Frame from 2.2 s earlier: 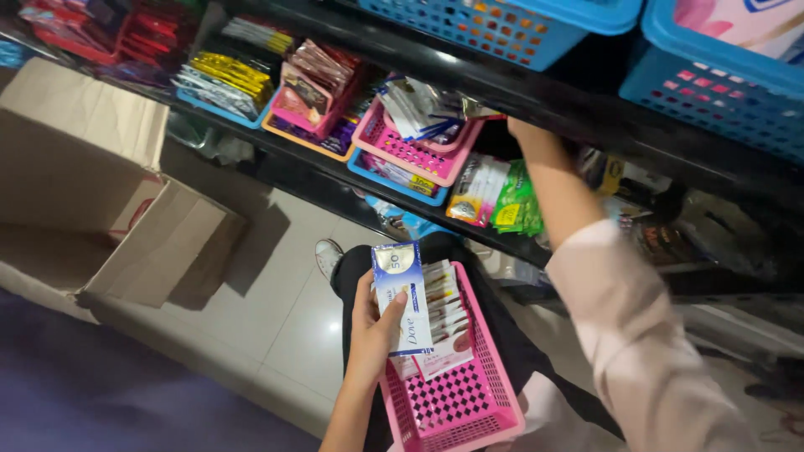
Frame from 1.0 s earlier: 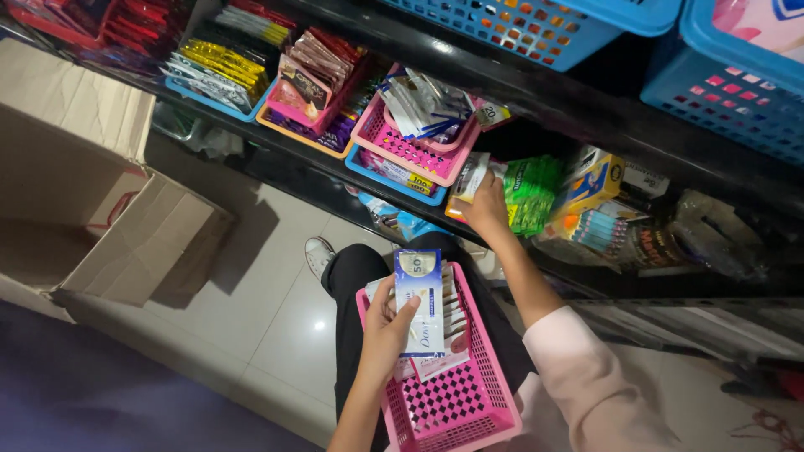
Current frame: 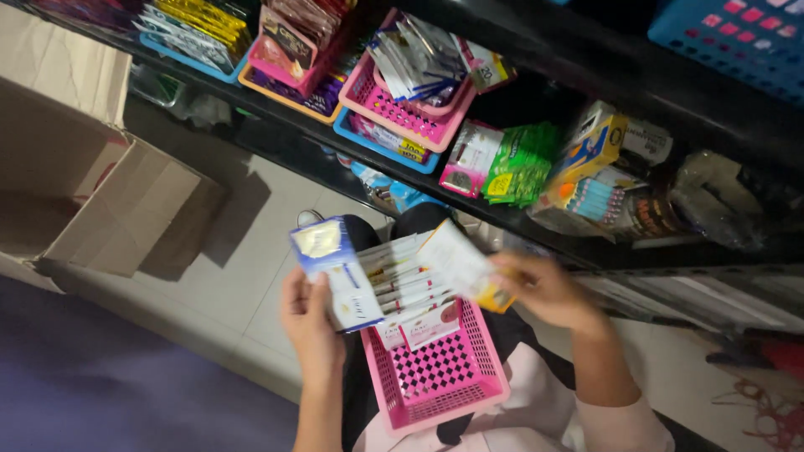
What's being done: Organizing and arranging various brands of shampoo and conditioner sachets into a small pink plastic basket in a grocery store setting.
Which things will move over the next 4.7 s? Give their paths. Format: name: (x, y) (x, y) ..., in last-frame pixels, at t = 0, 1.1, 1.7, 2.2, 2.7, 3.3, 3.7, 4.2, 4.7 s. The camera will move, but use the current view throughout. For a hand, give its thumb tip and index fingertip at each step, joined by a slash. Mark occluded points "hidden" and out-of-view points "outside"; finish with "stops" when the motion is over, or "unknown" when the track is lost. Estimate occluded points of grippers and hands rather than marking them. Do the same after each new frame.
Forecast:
blue and white Dove sachet: (337, 275) (317, 278) (325, 277) (331, 282) (332, 284) (354, 291) (420, 319) (434, 320) (432, 317)
yellow and white Dove sachet: (466, 266) (415, 326) (410, 326) (407, 328) (408, 335) (407, 332) hidden hidden hidden
left hand: (319, 280)/(311, 265) (303, 281)/(293, 266) (311, 280)/(302, 265) (319, 285)/(311, 269) (320, 285)/(313, 271) (346, 295)/(340, 282) (412, 328)/(413, 308) (423, 337)/(436, 310) (427, 329)/(441, 300)
right hand: (497, 278)/(488, 266) (438, 333)/(430, 315) (428, 339)/(417, 308) (425, 333)/(414, 309) (422, 338)/(416, 324) (422, 330)/(417, 314) (470, 296)/(467, 284) (481, 274)/(479, 266) (468, 209)/(474, 196)

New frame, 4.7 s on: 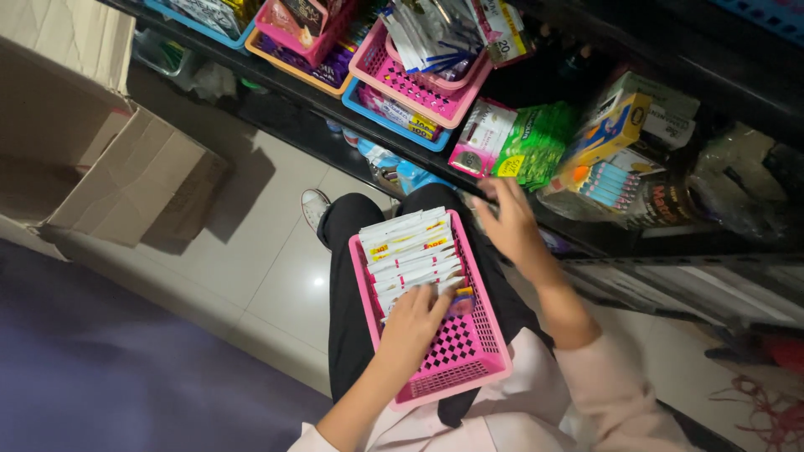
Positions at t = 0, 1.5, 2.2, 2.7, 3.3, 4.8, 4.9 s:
pink and white Dove sachet: (482, 138) (474, 148) (457, 259) (297, 263) (316, 272) (416, 308) (416, 309)
pink and white Dove sachet: hidden (471, 168) (489, 242) (432, 301) (421, 297) (419, 289) (419, 290)
left hand: (434, 318)/(448, 289) (427, 305)/(441, 285) (451, 276)/(439, 259) (284, 271)/(271, 262) (303, 281)/(286, 267) (395, 326)/(394, 303) (396, 324)/(395, 301)
right hand: (478, 198)/(484, 184) (463, 157)/(484, 139) (482, 262)/(473, 237) (455, 308)/(442, 289) (433, 321)/(419, 305) (451, 308)/(449, 285) (450, 308)/(448, 286)

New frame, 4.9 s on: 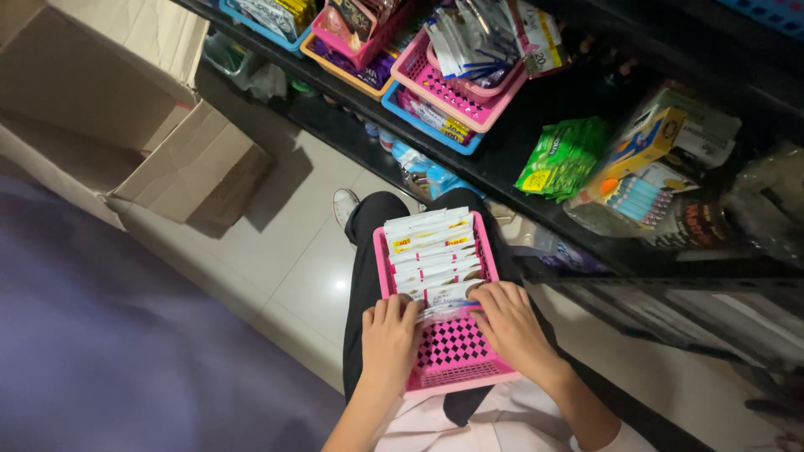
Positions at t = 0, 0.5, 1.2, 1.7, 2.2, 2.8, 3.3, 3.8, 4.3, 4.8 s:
pink and white Dove sachet: (443, 295) (440, 293) (427, 295) hidden hidden hidden hidden hidden hidden hidden
pink Dove sachet with yellow promo stripe: (538, 38) (538, 38) (538, 38) (538, 38) (538, 38) (530, 74) (506, 166) (458, 234) (468, 268) (494, 250)
pink and white Dove conditioner sachet: hidden hidden hidden hidden hidden hidden (490, 206) (449, 272) (451, 308) (441, 300)
left hand: (418, 327)/(419, 305) (413, 325)/(417, 293) (389, 284)/(374, 250) (437, 256)/(434, 227) (449, 250)/(449, 227) (443, 252)/(443, 234) (429, 251)/(416, 224) (420, 268)/(407, 239) (425, 317)/(422, 309) (416, 342)/(421, 328)
right hand: (472, 316)/(472, 294) (471, 309)/(473, 290) (470, 276)/(481, 249) (497, 224)/(501, 209) (511, 151)/(526, 132) (541, 86)/(550, 83) (539, 212)/(536, 204) (507, 253)/(496, 249) (520, 254)/(512, 251) (541, 246)/(531, 241)

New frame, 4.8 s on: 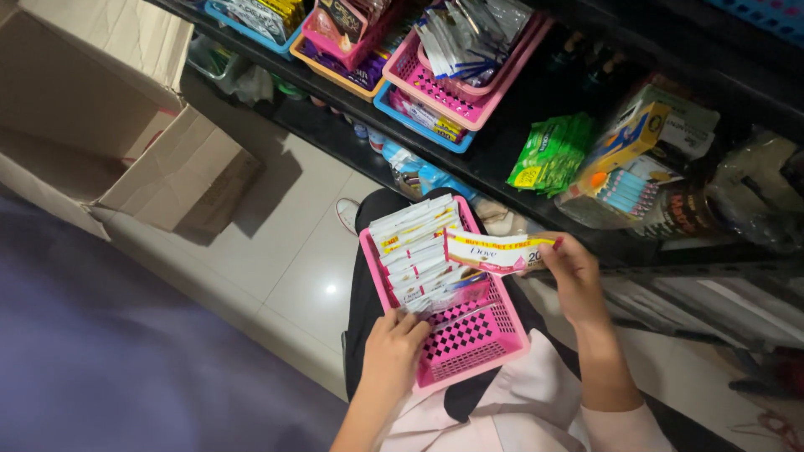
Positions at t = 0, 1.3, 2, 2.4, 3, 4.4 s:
pink Dove sachet with yellow promo stripe: (500, 252) (456, 305) (445, 302) (446, 302) (468, 299) (468, 299)
pink and white Dove conditioner sachet: (446, 301) (452, 296) (444, 294) (444, 296) (469, 292) (469, 292)
left hand: (421, 343)/(426, 330) (425, 324)/(420, 316) (418, 320)/(420, 290) (415, 320)/(418, 286) (464, 322)/(478, 274) (470, 260)/(467, 221)
right hand: (543, 246)/(533, 241) (492, 304)/(493, 297) (469, 299)/(466, 275) (469, 301)/(473, 271) (497, 311)/(506, 269) (505, 176)/(537, 142)

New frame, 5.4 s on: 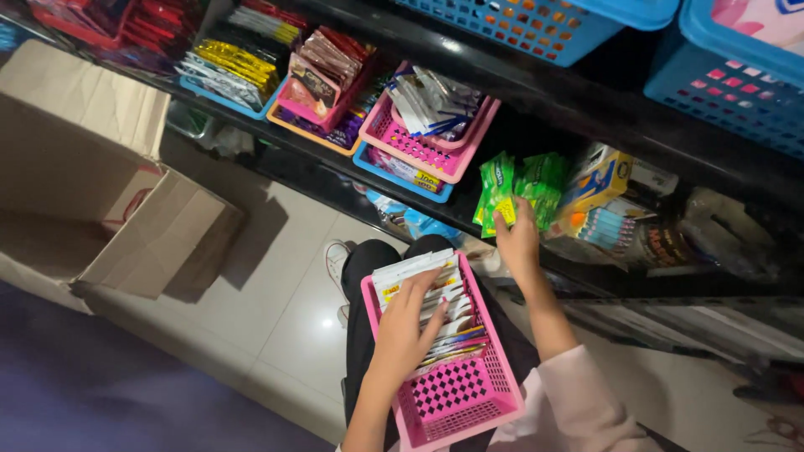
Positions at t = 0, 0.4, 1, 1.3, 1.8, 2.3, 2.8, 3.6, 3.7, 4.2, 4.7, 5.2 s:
green Palmolive sachet: (502, 191) (510, 217) (476, 363) (495, 338) (514, 308) (500, 364) (461, 391) (455, 380) (455, 382) (459, 391) stops
green Palmolive sachet: hidden (506, 237) (480, 377) (479, 385) (452, 385) (450, 374) (457, 370) (453, 365) (453, 366) (456, 378) (465, 383) (465, 383)
left hand: (444, 305)/(436, 270) (430, 299)/(422, 272) (457, 402)/(453, 343) (460, 419)/(455, 389) (425, 407)/(424, 396) (437, 383)/(430, 378) (426, 400)/(427, 385) (424, 391)/(426, 364) (427, 396)/(429, 356) (437, 409)/(437, 351) (469, 379)/(454, 327) (465, 357)/(449, 313)
right hand: (496, 213)/(514, 197) (516, 238)/(529, 224) (513, 352)/(503, 337) (529, 344)/(524, 327) (552, 328)/(545, 311) (549, 367)/(537, 354) (497, 391)/(489, 380) (482, 380)/(478, 359) (482, 384)/(475, 348) (474, 394)/(479, 332) (485, 241)/(507, 209) (486, 221)/(492, 195)

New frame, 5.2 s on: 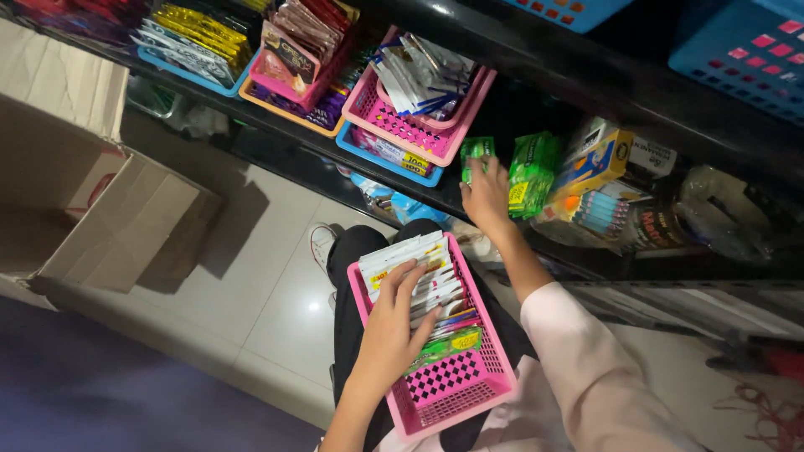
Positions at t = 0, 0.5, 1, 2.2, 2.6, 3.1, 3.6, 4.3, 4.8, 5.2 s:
green Palmolive sachet: (477, 163) (515, 163) (515, 165) (477, 164) (482, 175) (446, 324) (433, 350) (419, 349) (410, 347) (417, 343)
green Palmolive sachet: hidden hidden hidden (501, 157) (506, 152) (475, 291) (490, 273) (433, 352) (422, 355) (423, 350)
left hand: (439, 311)/(423, 268) (441, 305)/(427, 265) (437, 307)/(425, 268) (434, 308)/(425, 274) (427, 308)/(419, 274) (430, 307)/(422, 281) (403, 360)/(387, 351) (396, 362)/(391, 349) (395, 353)/(391, 342) (419, 367)/(416, 316)
right hand: (463, 186)/(469, 159) (498, 187)/(499, 147) (497, 182)/(496, 150) (464, 173)/(501, 120) (486, 175)/(504, 153) (470, 307)/(456, 277) (486, 286)/(478, 260) (459, 349)/(447, 337) (438, 356)/(429, 347) (435, 355)/(430, 344)

